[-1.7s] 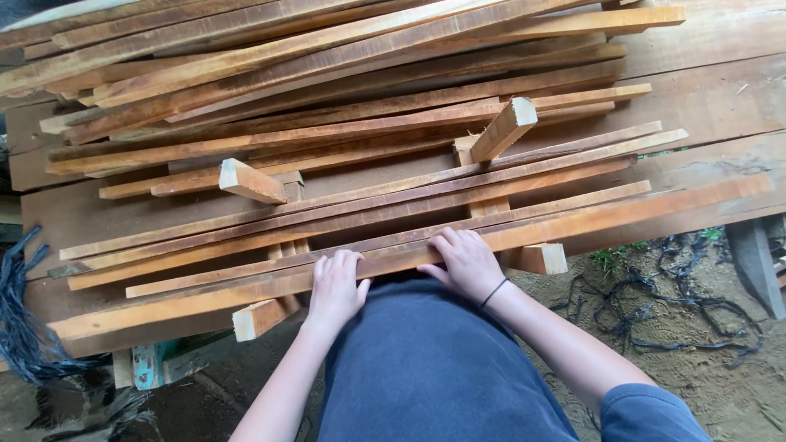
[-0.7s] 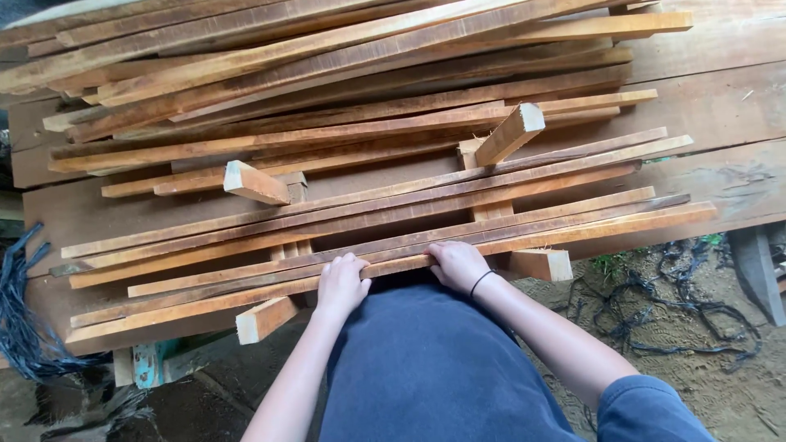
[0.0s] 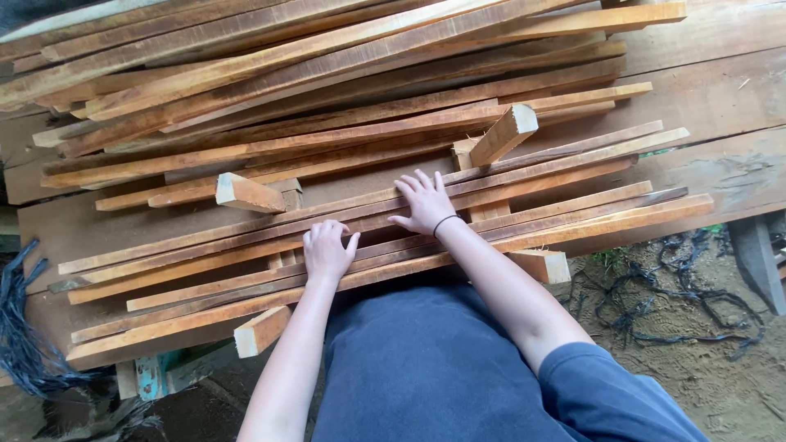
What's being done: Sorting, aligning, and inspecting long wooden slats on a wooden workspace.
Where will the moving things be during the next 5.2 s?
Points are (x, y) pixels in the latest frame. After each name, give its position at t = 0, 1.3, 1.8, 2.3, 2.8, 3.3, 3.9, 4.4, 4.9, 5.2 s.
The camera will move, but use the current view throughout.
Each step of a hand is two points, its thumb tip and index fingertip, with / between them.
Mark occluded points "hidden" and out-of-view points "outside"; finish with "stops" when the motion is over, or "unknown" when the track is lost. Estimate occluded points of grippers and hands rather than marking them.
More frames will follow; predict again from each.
orange-brown wooden slat: (359, 225) (353, 241) (355, 246) (363, 244) stops
pointed pale wooden slat: (372, 209) (372, 209) (372, 209) (366, 213) (371, 222) (371, 238) (374, 230) (376, 242) (376, 258) (380, 258)
left hand: (358, 237)/(346, 233) (360, 243)/(350, 229) (347, 234)/(342, 245) (346, 234)/(340, 217) (352, 236)/(335, 220) (356, 232)/(341, 241) (355, 232)/(342, 229) (349, 239)/(345, 246) (354, 246)/(350, 260) (355, 246)/(349, 263)
right hand: (391, 220)/(396, 182) (417, 232)/(426, 216) (412, 228)/(424, 232) (413, 214)/(415, 193) (411, 218)/(421, 201) (408, 221)/(428, 216) (407, 229)/(424, 212) (419, 236)/(425, 223) (413, 253)/(428, 240) (416, 249)/(437, 247)

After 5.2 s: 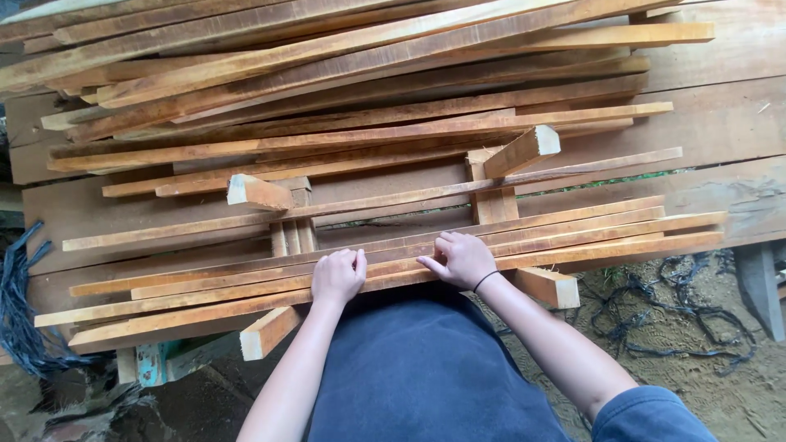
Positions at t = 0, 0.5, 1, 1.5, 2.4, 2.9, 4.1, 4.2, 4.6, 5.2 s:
pointed pale wooden slat: (384, 266) (380, 269) (380, 269) (380, 269) (380, 269) (364, 271) stops
tan square-ended wooden slat: (375, 200) (375, 200) (373, 205) (372, 221) (374, 243) (364, 260) (369, 261) stops
left hand: (360, 254)/(353, 270) (366, 255)/(359, 265) (366, 227)/(348, 207) (363, 230)/(346, 219) (354, 238)/(348, 238) (358, 252)/(351, 262) (381, 259)/(369, 247) (377, 256)/(370, 244) (384, 267)/(369, 244) (372, 294)/(370, 241)
right hand: (423, 261)/(444, 259) (436, 235)/(444, 239) (428, 219)/(438, 198) (426, 213)/(439, 201) (428, 225)/(443, 226) (427, 257)/(433, 245) (417, 251)/(418, 240) (417, 249)/(419, 239) (403, 272)/(409, 237) (425, 287)/(406, 236)

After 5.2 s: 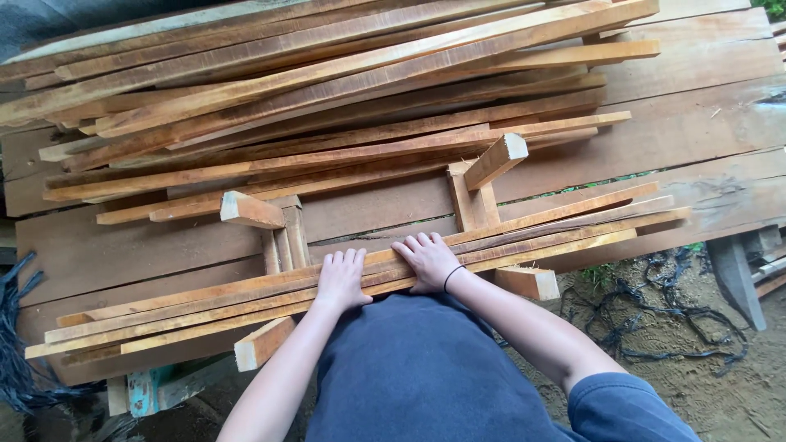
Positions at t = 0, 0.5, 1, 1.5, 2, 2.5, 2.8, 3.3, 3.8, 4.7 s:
long orange wooden slat: hidden hidden hidden hidden (375, 262) (366, 245) (367, 238) (368, 230) (369, 230) (373, 241)
orange-brown wooden slat: (365, 259) (366, 256) (366, 256) (365, 257) (363, 238) hidden hidden hidden hidden hidden
pointed pale wooden slat: (362, 280) (361, 279) (359, 280) (358, 279) (363, 251) (357, 234) (359, 224) (362, 215) stops
tan square-ended wooden slat: (364, 270) (362, 268) (361, 269) (361, 269) (363, 244) hidden hidden hidden hidden hidden
short yellowish wooden slat: (383, 289) (381, 285) (380, 285) (379, 285) (375, 249) hidden hidden hidden hidden hidden
left hand: (366, 302)/(362, 250) (379, 291)/(364, 249) (364, 291)/(366, 309) (350, 279)/(352, 280) (340, 252)/(346, 261) (337, 232)/(349, 244) (317, 214)/(346, 230) (355, 253)/(352, 232) (357, 260)/(344, 232) (340, 263)/(337, 245)
right hand: (417, 291)/(396, 243) (415, 284)/(391, 239) (413, 286)/(394, 240) (414, 286)/(394, 240) (404, 268)/(393, 231) (411, 248)/(396, 218) (411, 242)/(395, 209) (414, 250)/(416, 212) (412, 249)/(416, 217) (423, 245)/(423, 223)

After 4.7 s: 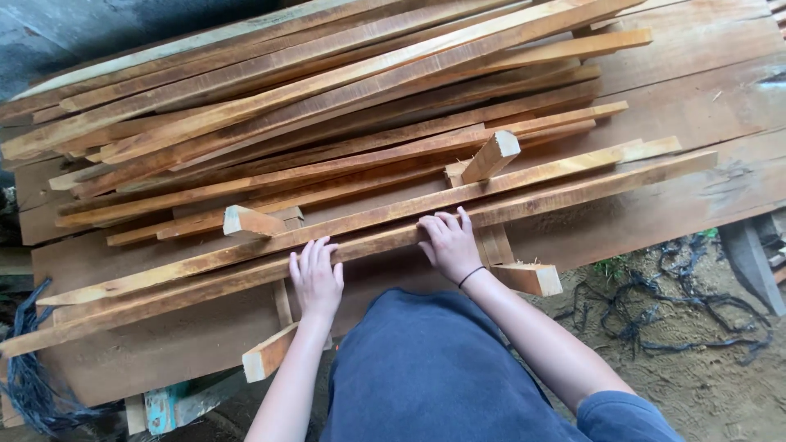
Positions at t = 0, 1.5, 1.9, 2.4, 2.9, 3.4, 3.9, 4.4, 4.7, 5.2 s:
long orange wooden slat: (372, 243) (372, 291) (374, 290) (373, 286) (378, 287) stops
wooden slat with dark gray end: hidden (374, 233) (374, 233) (374, 233) (374, 233) (374, 233) (378, 232) (381, 242) (386, 270) (385, 275)
left hand: (341, 267)/(336, 249) (361, 289)/(354, 295) (359, 294)/(357, 296) (360, 287)/(354, 292) (359, 284)/(356, 296) (357, 267)/(359, 250) (349, 256)/(340, 234) (349, 264)/(342, 243) (359, 279)/(346, 270) (358, 271)/(351, 285)
right hand: (421, 245)/(419, 223) (418, 273)/(429, 271) (430, 280)/(432, 275) (420, 271)/(433, 263) (433, 265)/(443, 272) (426, 249)/(424, 226) (426, 236)/(427, 212) (433, 247)/(431, 221) (426, 257)/(436, 246) (424, 256)/(435, 257)

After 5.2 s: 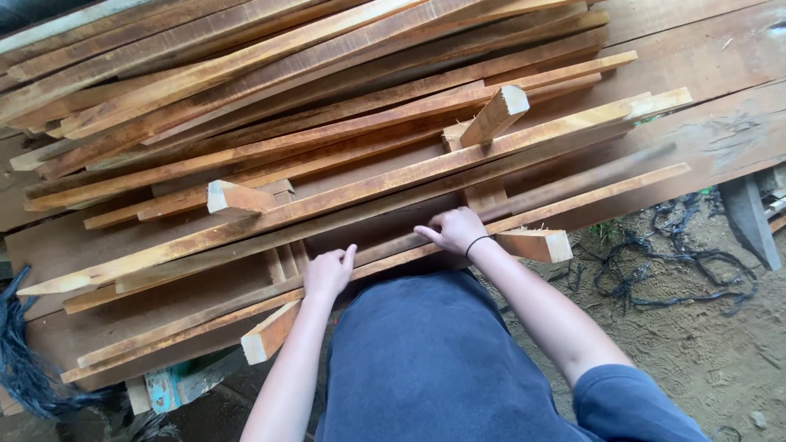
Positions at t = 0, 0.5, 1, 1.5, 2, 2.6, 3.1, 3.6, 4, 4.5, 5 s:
short pale wooden slat: (377, 206) (377, 206) (377, 206) (377, 206) (377, 206) (371, 211) (377, 236) (380, 239) (384, 238) (380, 244) (380, 233)
left hand: (353, 249)/(347, 263) (354, 251)/(345, 269) (348, 251)/(342, 266) (354, 252)/(342, 243) (351, 254)/(348, 268) (336, 236)/(329, 216) (350, 259)/(344, 239) (349, 263)/(342, 245) (351, 248)/(343, 241) (342, 244)/(338, 252) (344, 242)/(335, 237)
right hand: (421, 230)/(433, 230) (412, 233)/(436, 240) (421, 238)/(432, 233) (414, 234)/(424, 218) (420, 243)/(431, 237) (428, 204)/(428, 185) (430, 224)/(431, 203) (431, 234)/(433, 211) (416, 227)/(430, 214) (421, 219)/(437, 222) (422, 218)/(430, 209)

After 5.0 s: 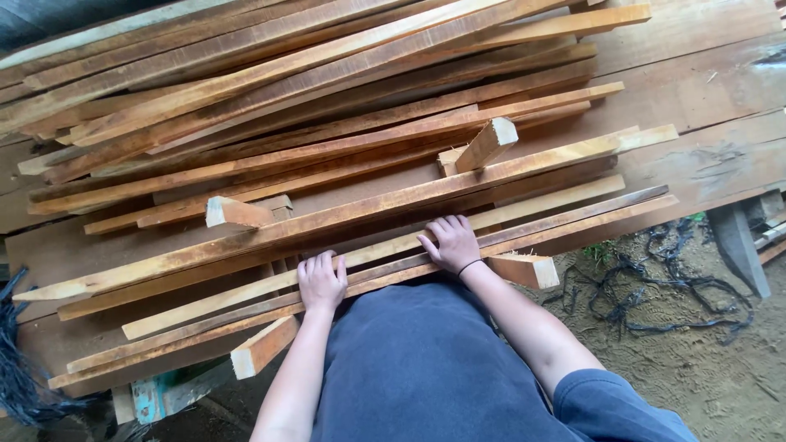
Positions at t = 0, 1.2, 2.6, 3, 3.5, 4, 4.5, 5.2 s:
short yellowish wooden slat: hidden hidden (366, 204) (365, 264) (370, 284) (376, 284) (375, 273) (373, 271)
left hand: (343, 258)/(334, 253) (343, 259)/(338, 264) (342, 225)/(327, 203) (340, 283)/(331, 251) (346, 309)/(337, 283) (344, 310)/(341, 293) (359, 288)/(347, 279) (335, 251)/(334, 253)
right hand: (420, 237)/(428, 228) (421, 239)/(426, 233) (411, 208)/(418, 179) (424, 259)/(431, 232) (435, 278)/(435, 253) (433, 279)/(430, 263) (423, 271)/(424, 253) (416, 230)/(422, 222)

